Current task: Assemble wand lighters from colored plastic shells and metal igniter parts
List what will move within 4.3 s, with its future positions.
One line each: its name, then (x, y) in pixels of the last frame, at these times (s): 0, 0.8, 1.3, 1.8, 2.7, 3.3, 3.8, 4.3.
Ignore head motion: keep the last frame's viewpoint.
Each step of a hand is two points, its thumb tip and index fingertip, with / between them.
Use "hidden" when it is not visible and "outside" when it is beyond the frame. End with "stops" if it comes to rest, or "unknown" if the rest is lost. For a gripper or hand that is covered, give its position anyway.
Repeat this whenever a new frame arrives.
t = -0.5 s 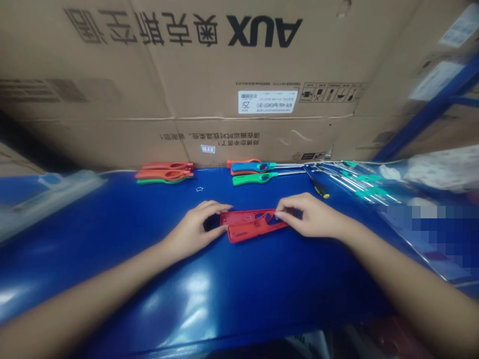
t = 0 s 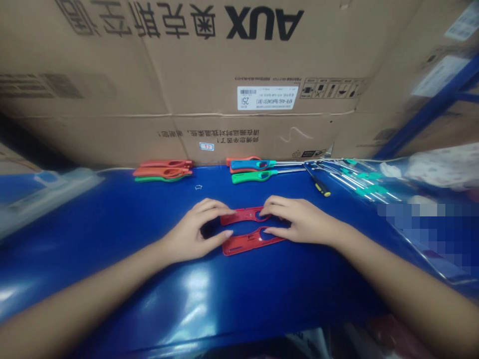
red plastic lighter shell half: (251, 241) (263, 233) (263, 231) (261, 230) (256, 231) (256, 230) (262, 230) (263, 229)
red plastic lighter shell half: (245, 214) (259, 212) stops
left hand: (231, 232)/(237, 215) (245, 228)/(255, 219) (245, 226)/(252, 218) (246, 225)/(252, 217) (249, 237)/(257, 224) (248, 241)/(258, 226) (249, 242)/(262, 226) (251, 239)/(263, 227)
right hand: (267, 232)/(262, 219) (281, 224)/(278, 223) (276, 222)/(274, 222) (275, 220)/(272, 221) (273, 221)/(272, 221) (273, 222)/(270, 220) (340, 170)/(347, 174) (342, 188)/(341, 184)

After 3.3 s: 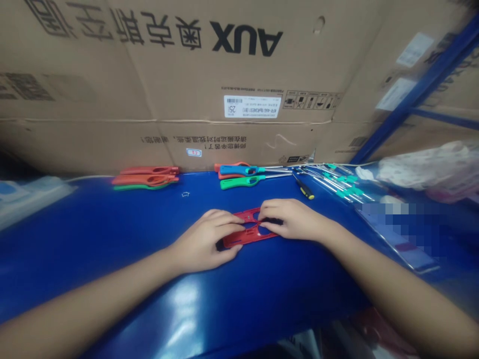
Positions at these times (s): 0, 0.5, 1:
right hand: (263, 227)/(260, 225) (322, 174)/(328, 178) (325, 191)/(324, 187)

